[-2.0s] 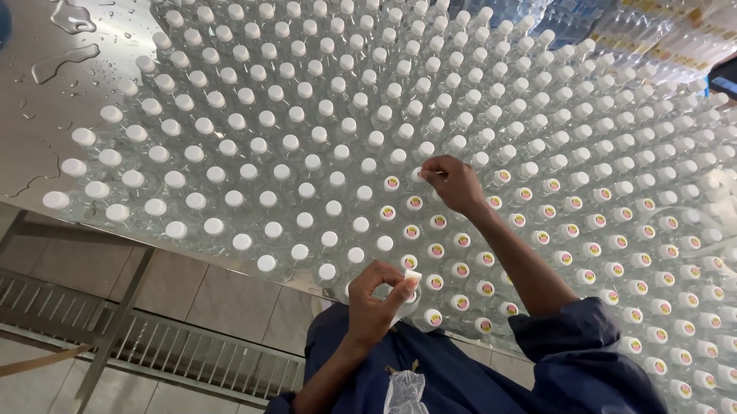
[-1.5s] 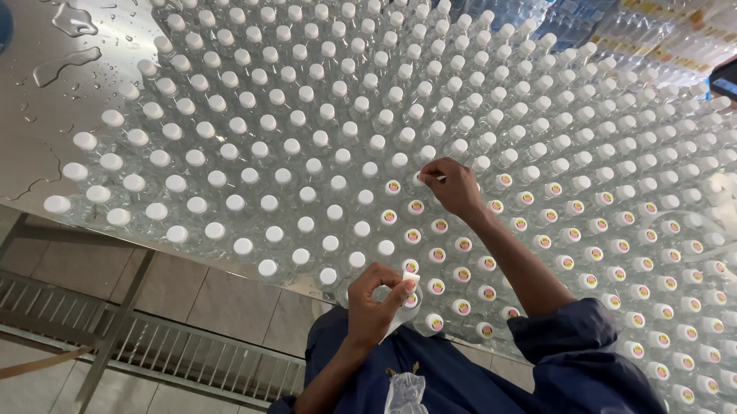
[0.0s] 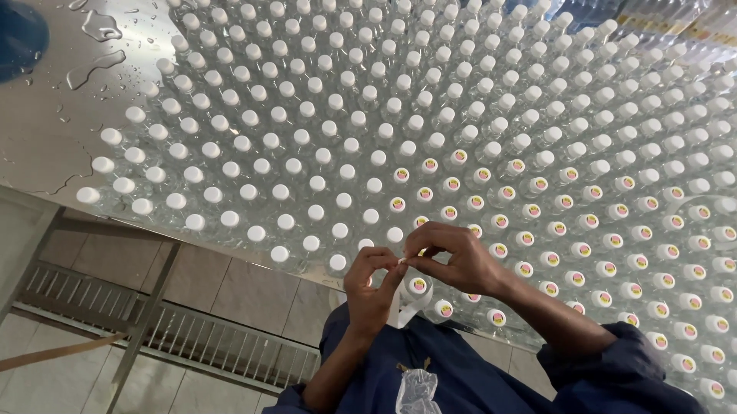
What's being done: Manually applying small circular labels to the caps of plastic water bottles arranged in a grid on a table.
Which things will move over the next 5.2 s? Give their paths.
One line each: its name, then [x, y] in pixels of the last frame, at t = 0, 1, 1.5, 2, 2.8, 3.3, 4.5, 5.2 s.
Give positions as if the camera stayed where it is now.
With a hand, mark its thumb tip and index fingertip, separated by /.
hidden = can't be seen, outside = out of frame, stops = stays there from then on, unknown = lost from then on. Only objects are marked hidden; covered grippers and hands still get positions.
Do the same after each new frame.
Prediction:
white label backing strip: [398, 290] [395, 304] [387, 303] [375, 301] [377, 299] [374, 310] stops
left hand: [406, 263]/[400, 263] [404, 301]/[397, 307] [392, 288]/[385, 301] [381, 275]/[368, 256] [380, 285]/[375, 294] [374, 279]/[368, 291] [366, 266]/[365, 268] [381, 315]/[377, 315]
right hand: [408, 262]/[405, 256] [369, 214]/[372, 215] [371, 196]/[369, 194] [380, 266]/[377, 258] [372, 184]/[376, 183] [371, 184]/[375, 180] [368, 265]/[367, 262] [335, 226]/[339, 228]

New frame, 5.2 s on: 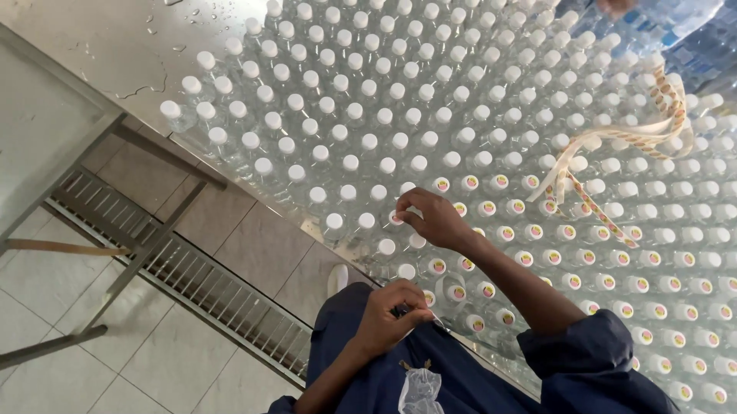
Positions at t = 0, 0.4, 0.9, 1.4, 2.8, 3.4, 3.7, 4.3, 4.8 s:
white label backing strip: [427, 310] [420, 311] [471, 316] outside hidden hidden hidden hidden hidden
strip of round colourful stickers: hidden hidden hidden hidden [629, 201] [493, 274] [460, 274] [387, 272] [360, 295]
left hand: [432, 312]/[426, 311] [428, 300]/[420, 303] [432, 285]/[441, 263] [551, 333]/[549, 317] [530, 281]/[519, 249] [497, 233]/[532, 263] [461, 254]/[505, 291] [393, 331]/[417, 295] [373, 292]/[395, 278]
right hand: [399, 213]/[401, 216] [389, 217]/[403, 212] [528, 323]/[453, 320] outside [562, 255]/[563, 237] [498, 364]/[522, 329] [457, 318]/[450, 334] [400, 344]/[404, 313] [398, 339]/[392, 349]

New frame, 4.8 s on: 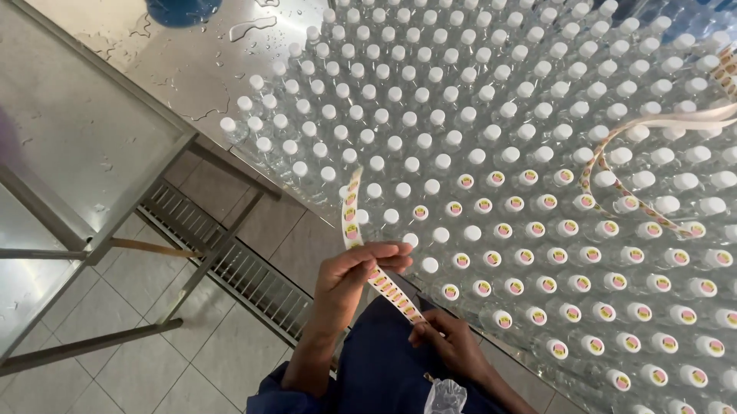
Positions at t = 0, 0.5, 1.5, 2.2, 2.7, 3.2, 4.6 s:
strip of round colourful stickers: [374, 274] [365, 279] [420, 260] [436, 262] [406, 277] [426, 266] [411, 270]
left hand: [374, 261]/[395, 249] [385, 304]/[412, 292] [418, 308]/[435, 314] [419, 302]/[444, 306] [396, 270]/[408, 256] [435, 296]/[435, 292] [424, 309]/[420, 306]
right hand: [417, 323]/[413, 334] [430, 280]/[424, 277] [422, 279]/[418, 282] [446, 281]/[440, 279] [455, 285]/[453, 284] [440, 297]/[439, 284] [475, 235]/[475, 237]

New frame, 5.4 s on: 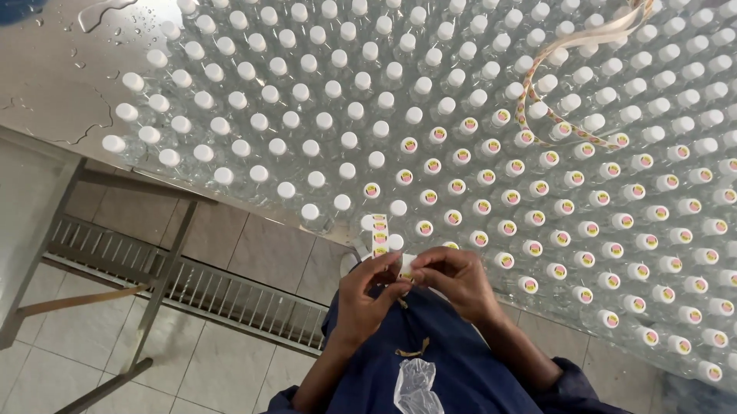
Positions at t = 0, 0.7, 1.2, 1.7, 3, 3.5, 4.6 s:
strip of round colourful stickers: [381, 244] [389, 255] [370, 271] [370, 266] [355, 243] [306, 256] [328, 251]
left hand: [408, 281]/[394, 248] [400, 280]/[401, 273] [382, 290]/[376, 292] [381, 283]/[374, 285] [363, 267]/[363, 259] [317, 277]/[314, 277] [333, 262]/[327, 267]
right hand: [416, 274]/[415, 263] [397, 281]/[396, 271] [398, 246]/[404, 246] [396, 242]/[397, 241] [363, 268]/[363, 259] [371, 224]/[371, 224] [380, 208]/[378, 203]

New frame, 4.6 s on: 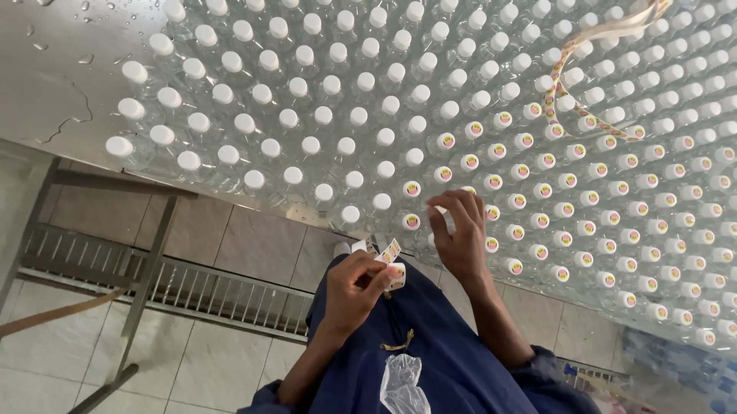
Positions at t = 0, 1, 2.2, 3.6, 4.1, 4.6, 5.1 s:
strip of round colourful stickers: [389, 258] [438, 265] [420, 244] [385, 278] [379, 277] [388, 272] [387, 237]
left hand: [398, 269]/[388, 274] [450, 278]/[440, 284] [426, 246]/[415, 255] [395, 294]/[390, 296] [388, 289]/[381, 293] [395, 285]/[389, 292] [393, 256]/[388, 255]
right hand: [431, 209]/[428, 204] [461, 230]/[462, 227] [450, 224]/[449, 208] [389, 205]/[389, 207] [383, 202]/[385, 203] [390, 186]/[387, 181] [399, 256]/[396, 246]

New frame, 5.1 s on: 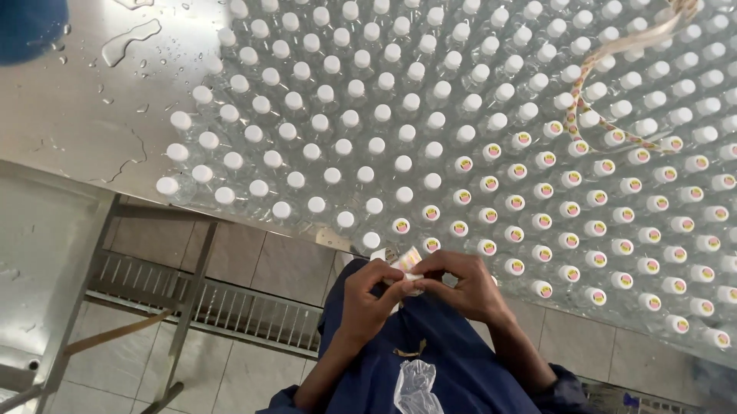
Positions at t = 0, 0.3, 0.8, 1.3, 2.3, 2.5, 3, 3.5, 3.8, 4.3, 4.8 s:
strip of round colourful stickers: [404, 263] [404, 262] [378, 264] [375, 263] [380, 262] [383, 263] [390, 265] [405, 252] [407, 255] [403, 267] [403, 260]
left hand: [410, 282]/[406, 281] [415, 285]/[413, 279] [389, 286]/[389, 283] [384, 273]/[381, 281] [387, 274]/[382, 281] [389, 275]/[384, 281] [393, 275]/[388, 285] [414, 282]/[407, 266] [416, 276]/[410, 276] [409, 281]/[402, 284] [407, 272]/[399, 276]
right hand: [416, 281]/[413, 272] [418, 281]/[416, 273] [392, 283]/[390, 278] [393, 256]/[392, 257] [404, 192]/[406, 193] [401, 191]/[405, 166] [415, 192]/[411, 186] [419, 279]/[412, 268] [418, 277]/[415, 270] [439, 182]/[438, 181] [435, 181]/[437, 181]

